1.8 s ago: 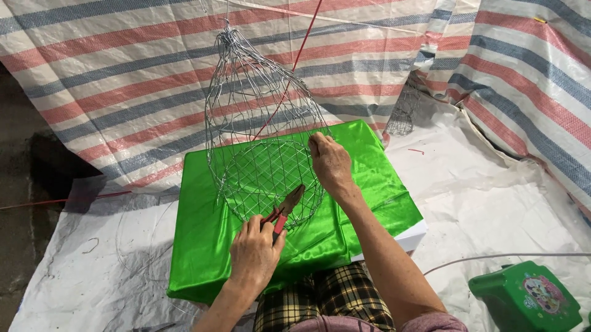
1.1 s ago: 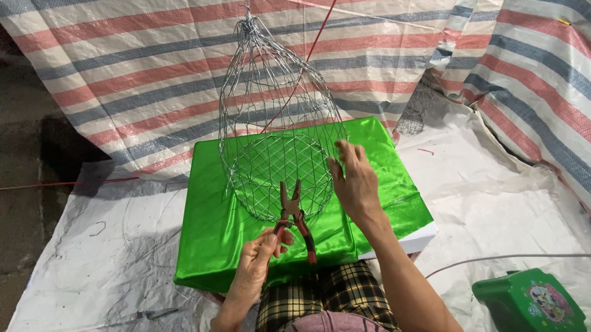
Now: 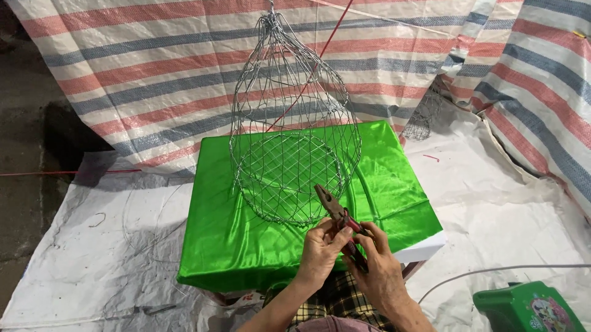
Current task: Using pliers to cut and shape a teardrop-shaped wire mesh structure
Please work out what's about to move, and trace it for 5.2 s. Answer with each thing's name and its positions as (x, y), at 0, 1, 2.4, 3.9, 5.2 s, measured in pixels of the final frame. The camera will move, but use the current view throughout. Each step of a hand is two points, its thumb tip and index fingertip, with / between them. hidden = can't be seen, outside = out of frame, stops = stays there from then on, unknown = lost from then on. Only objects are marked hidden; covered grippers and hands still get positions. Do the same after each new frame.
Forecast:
red and black handled pliers: (343, 219) (344, 211) (350, 205) (343, 191) (349, 201)
left hand: (352, 230)/(355, 229) (293, 193)/(289, 186) (301, 193)/(290, 189) (316, 192)/(314, 190) (315, 192)/(311, 186)
right hand: (348, 259)/(355, 235) (349, 234)/(350, 222) (357, 231)/(359, 219) (352, 215)/(354, 206) (356, 226)/(358, 218)

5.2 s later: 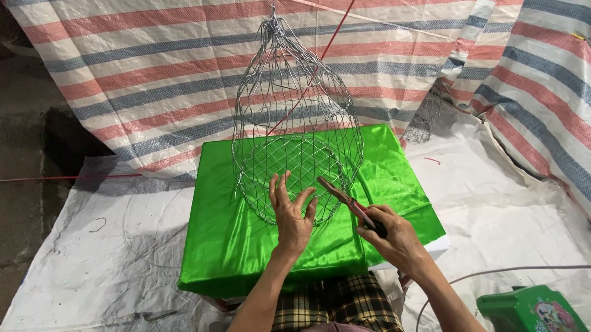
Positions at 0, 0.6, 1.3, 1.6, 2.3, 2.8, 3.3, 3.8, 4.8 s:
red and black handled pliers: (352, 204) (329, 236) (315, 230) (315, 224) (317, 218) (315, 199) (326, 192) (332, 175) (332, 169)
left hand: (317, 196)/(313, 189) (332, 250)/(344, 260) (317, 241)/(324, 254) (306, 231)/(313, 240) (280, 186)/(268, 184) (279, 186)/(269, 185) (282, 186)/(271, 185) (290, 164)/(280, 156) (332, 188)/(334, 185)
right hand: (359, 229)/(360, 221) (346, 254)/(333, 247) (332, 245)/(318, 251) (325, 244)/(313, 242) (325, 243)/(318, 238) (320, 227)/(314, 204) (333, 220)/(322, 200) (337, 198)/(330, 189) (345, 195)/(338, 179)

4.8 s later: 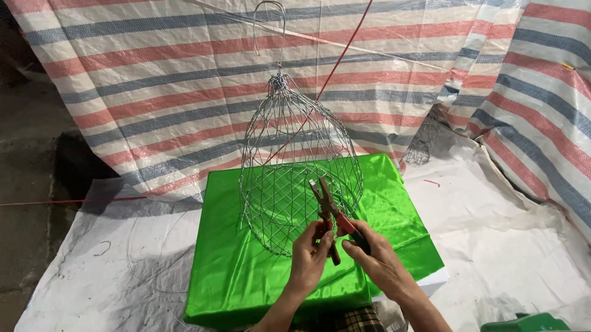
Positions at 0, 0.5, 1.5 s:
red and black handled pliers: (332, 215) (329, 209) (326, 202)
left hand: (332, 234)/(334, 230) (340, 222)/(345, 216) (337, 218)/(343, 211)
right hand: (345, 243)/(338, 224) (335, 230)/(334, 217) (331, 229)/(334, 203)

